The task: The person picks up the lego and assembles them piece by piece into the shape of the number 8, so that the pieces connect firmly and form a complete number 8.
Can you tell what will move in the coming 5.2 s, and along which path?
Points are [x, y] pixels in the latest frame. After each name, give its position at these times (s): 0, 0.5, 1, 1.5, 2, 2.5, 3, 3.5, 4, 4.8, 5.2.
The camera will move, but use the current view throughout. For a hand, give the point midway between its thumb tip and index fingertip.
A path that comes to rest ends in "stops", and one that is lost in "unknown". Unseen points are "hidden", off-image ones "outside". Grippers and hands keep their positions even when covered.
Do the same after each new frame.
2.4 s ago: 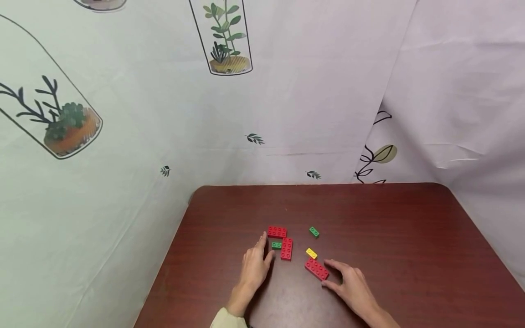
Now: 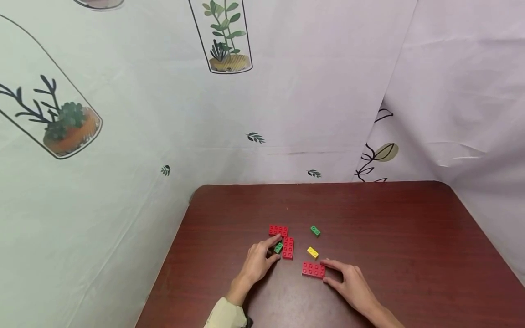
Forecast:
small green lego brick: [278, 248] [280, 249] [278, 253] [277, 255] [287, 257] [296, 263] [300, 266] [301, 269] stops
left hand: [278, 248] [279, 251] [277, 254] [275, 256] [286, 260] [295, 265] [300, 270] [301, 272] stops

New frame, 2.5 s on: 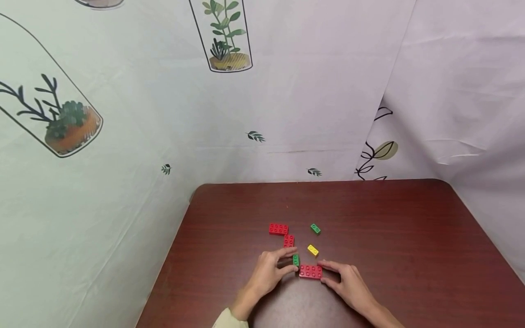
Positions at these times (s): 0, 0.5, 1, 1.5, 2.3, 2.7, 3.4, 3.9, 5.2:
small green lego brick: [296, 261] [300, 264] [301, 267] stops
left hand: [295, 262] [300, 267] [301, 270] [302, 271] stops

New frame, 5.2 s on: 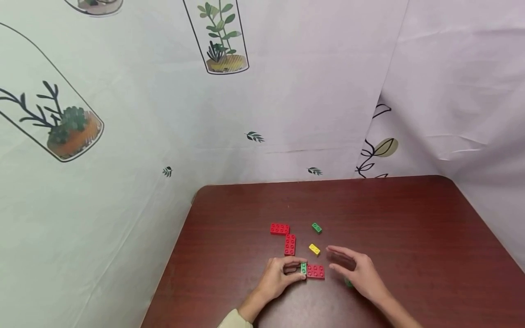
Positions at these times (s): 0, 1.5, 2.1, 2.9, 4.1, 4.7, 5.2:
small green lego brick: [348, 282] [348, 282] [348, 282] [348, 280] [340, 273] [328, 268] [323, 268]
right hand: [326, 260] [344, 280] [345, 282] [345, 283] [336, 276] [324, 272] [319, 274]

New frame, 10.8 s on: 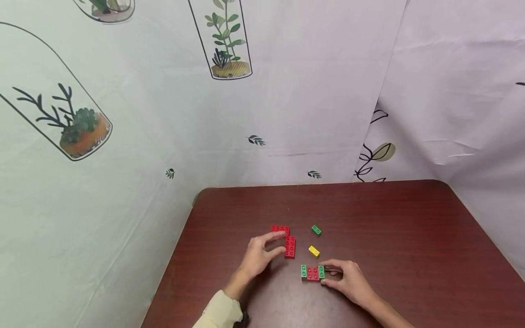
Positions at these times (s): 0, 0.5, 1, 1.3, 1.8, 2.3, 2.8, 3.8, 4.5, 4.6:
red 2x4 lego brick: [281, 230] [281, 230] [281, 230] [281, 230] [281, 230] [281, 232] [280, 233] [291, 236] [310, 256] [311, 258]
left hand: [283, 245] [270, 229] [272, 230] [272, 231] [272, 231] [272, 232] [272, 233] [282, 237] [302, 256] [303, 258]

